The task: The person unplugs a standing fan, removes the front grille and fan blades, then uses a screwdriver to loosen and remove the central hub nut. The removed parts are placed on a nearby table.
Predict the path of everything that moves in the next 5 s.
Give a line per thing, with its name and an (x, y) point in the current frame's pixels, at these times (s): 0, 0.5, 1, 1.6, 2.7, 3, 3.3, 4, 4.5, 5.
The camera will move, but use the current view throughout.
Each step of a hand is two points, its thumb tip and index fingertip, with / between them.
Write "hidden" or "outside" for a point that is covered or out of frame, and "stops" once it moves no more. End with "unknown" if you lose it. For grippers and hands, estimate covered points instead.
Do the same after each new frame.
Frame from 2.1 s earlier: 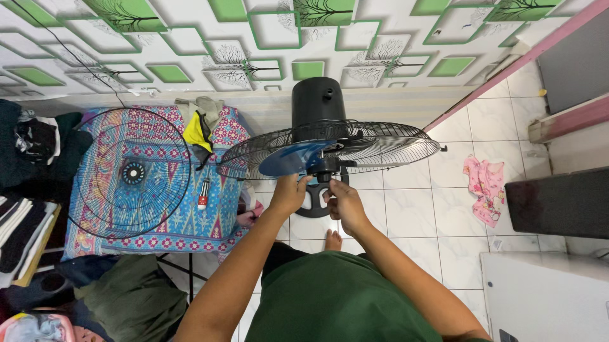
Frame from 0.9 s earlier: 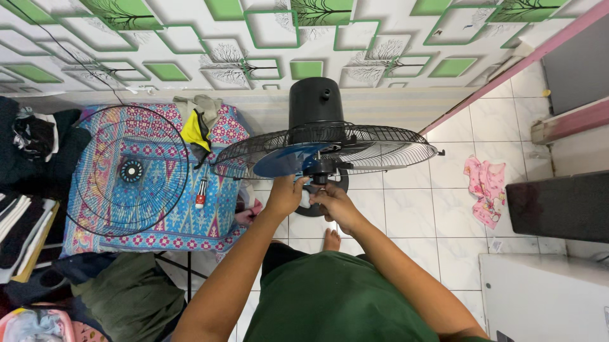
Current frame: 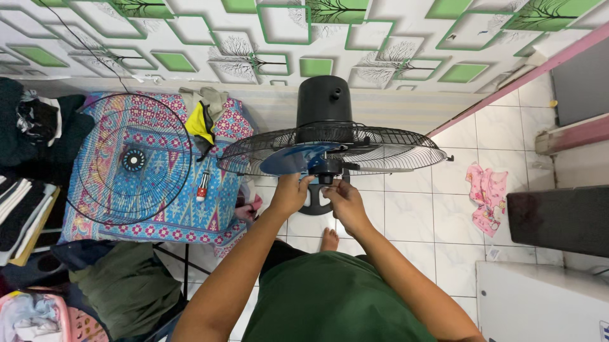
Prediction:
right hand: (324, 191)/(325, 189) (326, 190)/(325, 186) (320, 189)/(321, 190) (316, 190)/(318, 193) (327, 180)/(323, 186) (326, 180)/(324, 185) (326, 179)/(320, 187) (327, 186)/(324, 190) (315, 187)/(312, 191) (324, 181)/(319, 191)

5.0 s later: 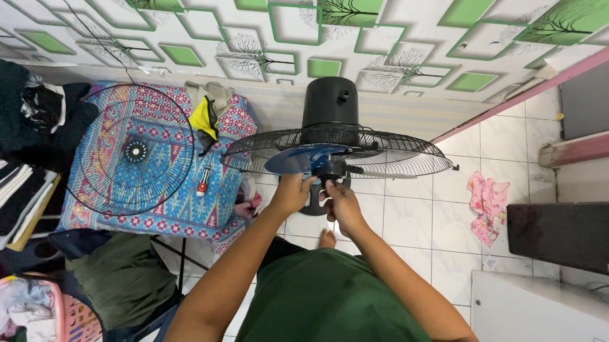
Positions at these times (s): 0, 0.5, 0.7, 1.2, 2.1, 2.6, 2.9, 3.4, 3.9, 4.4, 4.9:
small black blade cap nut: (327, 181) (326, 181) (326, 182) (325, 187) (269, 210) (203, 209) (190, 209) (172, 205) (185, 206) stops
three-blade fan propeller: (327, 165) (326, 165) (328, 166) (327, 166) (312, 161) stops
left hand: (314, 177)/(312, 167) (313, 177)/(311, 165) (314, 178)/(311, 166) (314, 177)/(311, 164) (262, 212)/(260, 206) (192, 210)/(193, 204) (186, 213)/(181, 200) (177, 212)/(172, 202) (187, 211)/(182, 202) (212, 199)/(203, 192) (297, 181)/(282, 162)
right hand: (329, 181)/(323, 191) (337, 181)/(328, 189) (336, 182)/(327, 193) (322, 183)/(321, 195) (263, 219)/(272, 213) (207, 213)/(212, 212) (202, 201)/(208, 209) (197, 201)/(201, 200) (214, 200)/(219, 198) (258, 200)/(260, 195) (317, 180)/(316, 168)

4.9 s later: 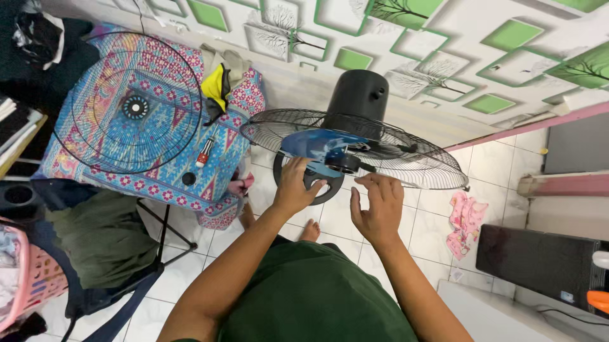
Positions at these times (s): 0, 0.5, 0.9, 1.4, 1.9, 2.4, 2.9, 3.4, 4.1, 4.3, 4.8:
left hand: (324, 182)/(313, 162) (344, 177)/(333, 155) (341, 177)/(339, 152) (336, 175)/(340, 150) (339, 176)/(339, 153) (338, 177)/(338, 156) (338, 178)/(337, 158) (336, 179)/(335, 154) (335, 178)/(334, 155) (334, 174)/(332, 149) (337, 177)/(341, 146)
right hand: (355, 189)/(359, 179) (359, 190)/(376, 165) (346, 180)/(362, 164) (342, 178)/(358, 159) (343, 177)/(359, 158) (341, 183)/(358, 163) (338, 185)/(358, 167) (342, 183)/(358, 167) (343, 180)/(359, 160) (345, 177)/(355, 166) (339, 177)/(346, 164)

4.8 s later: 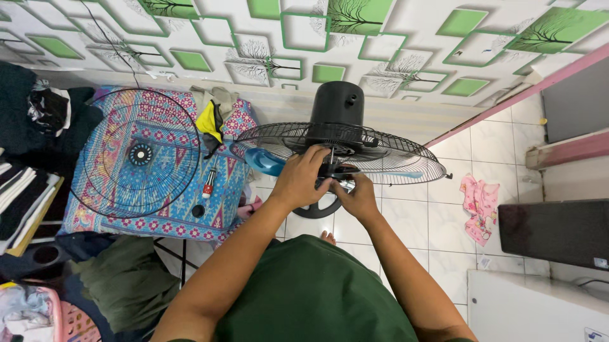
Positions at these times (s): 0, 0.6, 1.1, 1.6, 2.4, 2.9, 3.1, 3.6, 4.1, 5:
three-blade fan propeller: (336, 171) (337, 169) (335, 170) (333, 172) (335, 173) (322, 224) (331, 214) (328, 195) (303, 203) (184, 220)
left hand: (329, 182)/(326, 153) (329, 148)/(325, 140) (329, 126)/(337, 120) (329, 121)/(333, 117) (325, 121)/(329, 118) (318, 107)/(324, 103) (324, 121)/(330, 120) (333, 146)/(330, 106) (287, 226)/(271, 200) (171, 242)/(168, 232)
right hand: (333, 182)/(338, 169) (331, 179)/(338, 168) (332, 178)/(339, 171) (331, 181)/(346, 176) (328, 179)/(339, 173) (317, 228)/(334, 213) (323, 222)/(342, 212) (318, 207)/(340, 204) (299, 218)/(319, 204) (256, 210)/(249, 215)

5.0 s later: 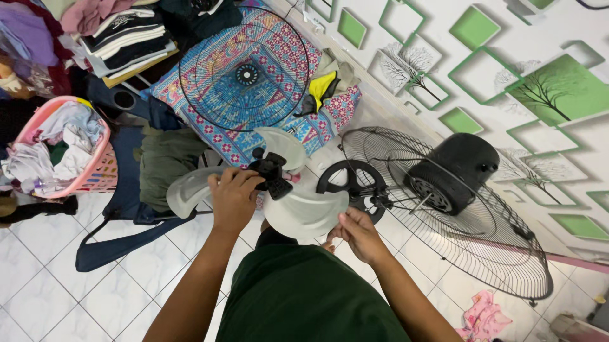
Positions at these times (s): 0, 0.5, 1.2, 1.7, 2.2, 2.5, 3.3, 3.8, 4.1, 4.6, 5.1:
three-blade fan propeller: (270, 174) (263, 109) (251, 79) (247, 78) (250, 77) (254, 82) stops
left hand: (256, 189)/(261, 180) (226, 132)/(195, 112) (208, 120)/(210, 117) (214, 112)/(214, 117) (231, 114)/(220, 120) (255, 126)/(242, 122) (346, 178)/(349, 166) (358, 182)/(353, 166) (341, 186)/(336, 169) (293, 174)/(291, 158) (290, 168)/(295, 159)
right hand: (340, 216)/(328, 213) (316, 144)/(308, 147) (311, 118)/(308, 122) (319, 155)/(315, 159) (322, 161)/(318, 163) (328, 166)/(324, 167) (392, 219)/(386, 213) (430, 256)/(427, 248) (421, 252)/(416, 244) (365, 218)/(361, 213) (365, 218)/(363, 215)

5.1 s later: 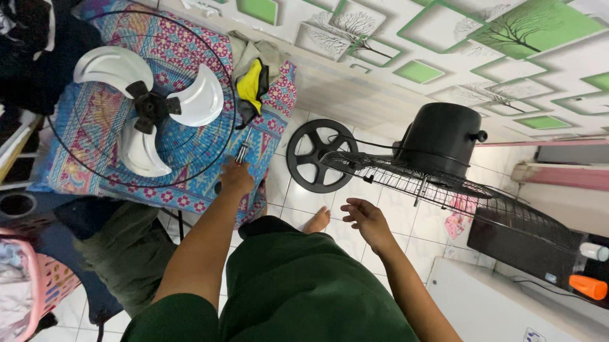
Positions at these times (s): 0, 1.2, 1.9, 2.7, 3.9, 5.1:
red-handled screwdriver: (242, 154) (324, 211) (416, 219) (417, 210) (421, 209) (424, 209)
left hand: (250, 179)/(249, 166) (323, 236)/(328, 213) (478, 252)/(483, 245) (507, 190)/(534, 181) (508, 184)/(537, 177) (503, 183)/(532, 174)
right hand: (351, 208)/(347, 201) (356, 233)/(353, 221) (429, 236)/(420, 235) (426, 222)/(419, 230) (431, 219)/(424, 226) (433, 219)/(425, 226)

